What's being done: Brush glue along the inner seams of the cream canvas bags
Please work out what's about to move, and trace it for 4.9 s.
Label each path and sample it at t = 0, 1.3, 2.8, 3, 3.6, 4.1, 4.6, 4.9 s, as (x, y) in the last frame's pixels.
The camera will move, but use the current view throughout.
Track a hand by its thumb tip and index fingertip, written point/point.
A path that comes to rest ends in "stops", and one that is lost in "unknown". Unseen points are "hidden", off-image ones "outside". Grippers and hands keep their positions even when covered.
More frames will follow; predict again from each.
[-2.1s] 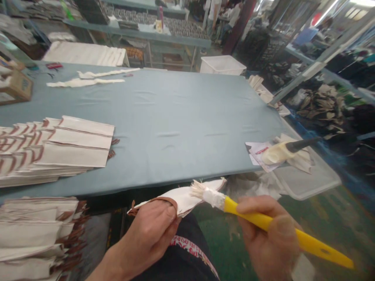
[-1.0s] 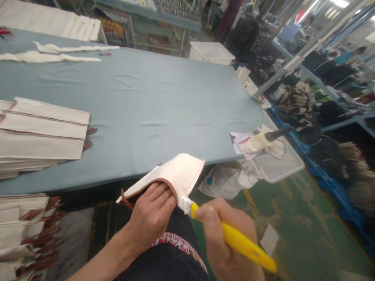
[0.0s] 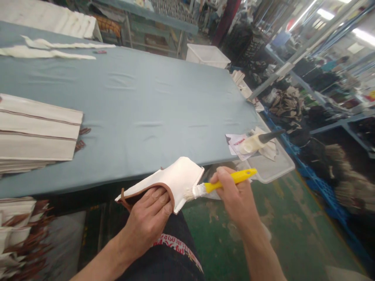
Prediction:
yellow-handled glue brush: (219, 183) (250, 238) (240, 261) (239, 237) (213, 247) (228, 231) (225, 251) (256, 241)
cream canvas bag with brown trim: (170, 182) (178, 222) (176, 221) (175, 218) (166, 201) (170, 212) (178, 230) (177, 219)
left hand: (169, 206)/(180, 201) (179, 208)/(183, 205) (184, 209)/(185, 207) (185, 209)/(187, 204) (176, 200)/(185, 207) (177, 204)/(184, 206) (182, 215)/(184, 216) (175, 211)/(182, 205)
right hand: (213, 168)/(211, 186) (237, 221)/(220, 229) (221, 233)/(213, 250) (222, 220)/(216, 238) (196, 223)/(191, 242) (216, 208)/(209, 227) (212, 242)/(197, 239) (255, 238)/(229, 235)

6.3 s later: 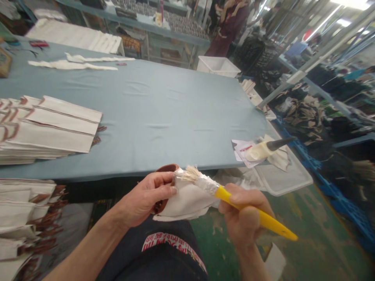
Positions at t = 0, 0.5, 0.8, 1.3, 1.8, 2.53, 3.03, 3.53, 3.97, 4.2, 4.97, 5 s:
yellow-handled glue brush: (236, 201) (233, 193) (216, 183) (233, 163) (235, 156) (229, 178) (240, 179) (227, 190) (239, 187) (245, 188) (252, 174) (246, 169)
cream canvas bag with brown trim: (185, 197) (188, 192) (191, 189) (197, 182) (201, 184) (193, 176) (190, 172) (193, 170) (200, 175) (210, 197) (210, 180) (209, 180)
left hand: (181, 191)/(181, 192) (188, 185)/(183, 185) (191, 183)/(189, 181) (188, 168)/(192, 171) (189, 183)/(191, 193) (182, 183)/(185, 193) (184, 178)/(183, 187) (185, 177)/(182, 191) (196, 183)/(193, 192) (207, 182)/(202, 189) (210, 163)/(209, 171) (209, 162)/(208, 171)
right hand: (242, 209)/(225, 204) (235, 198)/(217, 196) (222, 185)/(210, 185) (232, 158)/(223, 157) (243, 150)/(232, 153) (235, 165)/(223, 180) (239, 170)/(224, 181) (220, 182)/(209, 190) (232, 180)/(221, 188) (236, 180)/(228, 185) (240, 161)/(232, 170) (236, 159)/(229, 169)

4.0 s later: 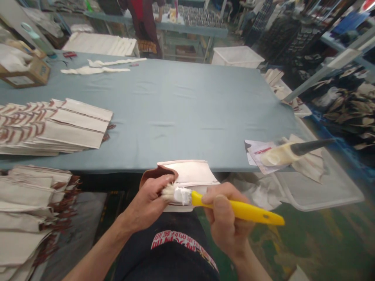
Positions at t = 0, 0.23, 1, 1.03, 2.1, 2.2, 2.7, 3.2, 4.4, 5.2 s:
yellow-handled glue brush: (221, 205) (230, 206) (238, 191) (231, 183) (204, 157) (202, 155) (194, 149) (173, 155) (167, 156) (225, 135)
cream canvas bag with brown trim: (186, 181) (194, 208) (193, 189) (192, 188) (164, 156) (165, 150) (164, 136) (165, 140) (149, 161) (176, 156)
left hand: (179, 190)/(176, 199) (191, 190)/(188, 197) (193, 169)/(197, 177) (192, 168)/(196, 177) (163, 144)/(167, 155) (163, 144)/(164, 154) (160, 145)/(168, 149) (159, 146)/(163, 154) (150, 145)/(164, 151) (161, 152)/(165, 160)
right hand: (213, 194)/(201, 202) (219, 194)/(209, 199) (224, 171)/(215, 182) (220, 169)/(211, 179) unknown

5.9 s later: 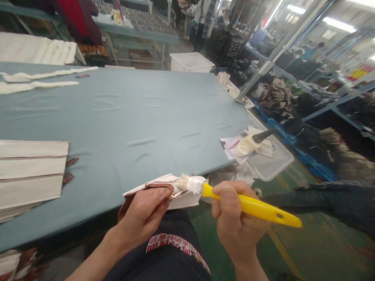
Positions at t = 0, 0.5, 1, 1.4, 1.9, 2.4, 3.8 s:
yellow-handled glue brush: (236, 201) (235, 206) (229, 194) (219, 189) (216, 188) (225, 186) (237, 176)
cream canvas bag with brown trim: (170, 191) (165, 173) (167, 171) (168, 173) (170, 173) (182, 187) (189, 192)
left hand: (167, 196)/(173, 204) (168, 191)/(174, 195) (168, 185)/(174, 190) (168, 187)/(176, 191) (169, 188)/(178, 190) (180, 177)/(185, 183) (185, 172)/(188, 180)
right hand: (220, 189)/(213, 194) (220, 191)/(210, 202) (213, 187)/(202, 196) (211, 178)/(202, 191) (213, 174)/(204, 191) (212, 175)/(203, 184) (217, 169)/(210, 179)

